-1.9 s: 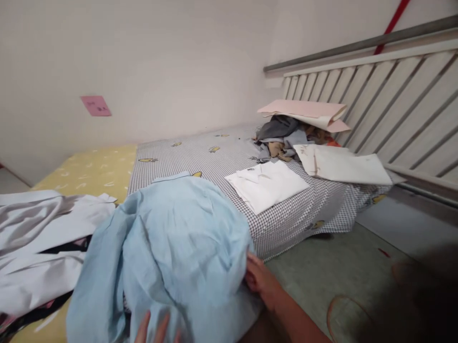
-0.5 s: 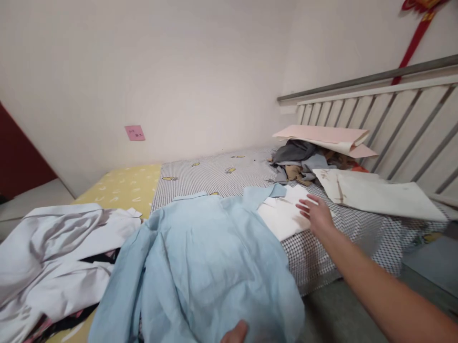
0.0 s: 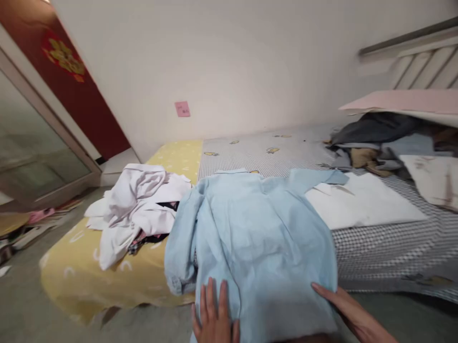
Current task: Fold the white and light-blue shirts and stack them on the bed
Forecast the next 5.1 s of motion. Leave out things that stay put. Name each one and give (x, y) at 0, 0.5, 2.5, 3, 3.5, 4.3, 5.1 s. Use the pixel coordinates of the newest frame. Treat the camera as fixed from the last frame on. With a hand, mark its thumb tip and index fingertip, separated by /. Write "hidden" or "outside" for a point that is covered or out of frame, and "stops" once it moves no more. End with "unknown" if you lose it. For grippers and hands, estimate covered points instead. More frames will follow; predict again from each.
light-blue shirt: (256, 240) (265, 245) (266, 249) (255, 236) (245, 224) (241, 216) (241, 216)
left hand: (228, 313)/(226, 289) (206, 305)/(198, 284) (210, 304)/(207, 310) unknown
right hand: (312, 277)/(309, 274) (332, 270)/(324, 267) unknown

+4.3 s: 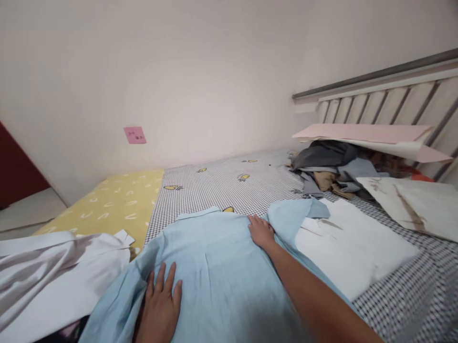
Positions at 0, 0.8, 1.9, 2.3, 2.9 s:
light-blue shirt: (220, 295) (221, 293) (224, 305) (219, 316) (225, 296)
left hand: (178, 284)/(174, 266) (175, 288)/(174, 269) outside outside outside
right hand: (250, 226)/(248, 218) (228, 227)/(228, 217) (222, 291)/(219, 268) (221, 290)/(220, 266) (218, 288)/(217, 266)

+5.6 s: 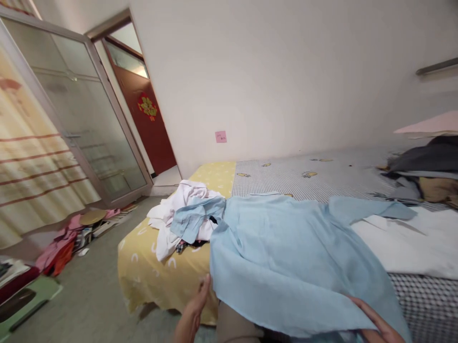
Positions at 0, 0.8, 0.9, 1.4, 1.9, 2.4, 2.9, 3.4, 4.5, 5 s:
light-blue shirt: hidden (279, 263) (278, 261) (272, 252) (277, 247) (273, 249) (272, 242) (275, 245) (270, 236) (267, 235)

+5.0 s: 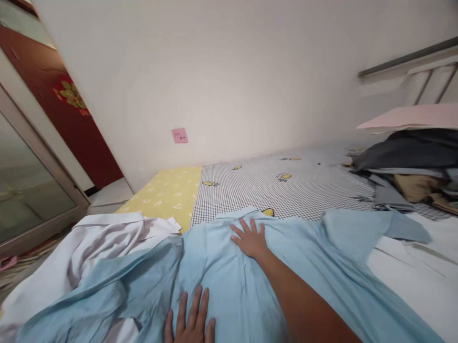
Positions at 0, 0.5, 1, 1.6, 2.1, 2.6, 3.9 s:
light-blue shirt: (250, 291) (256, 305) outside outside outside hidden outside
right hand: (231, 237)/(232, 226) (261, 293)/(256, 264) outside/(309, 337) unknown

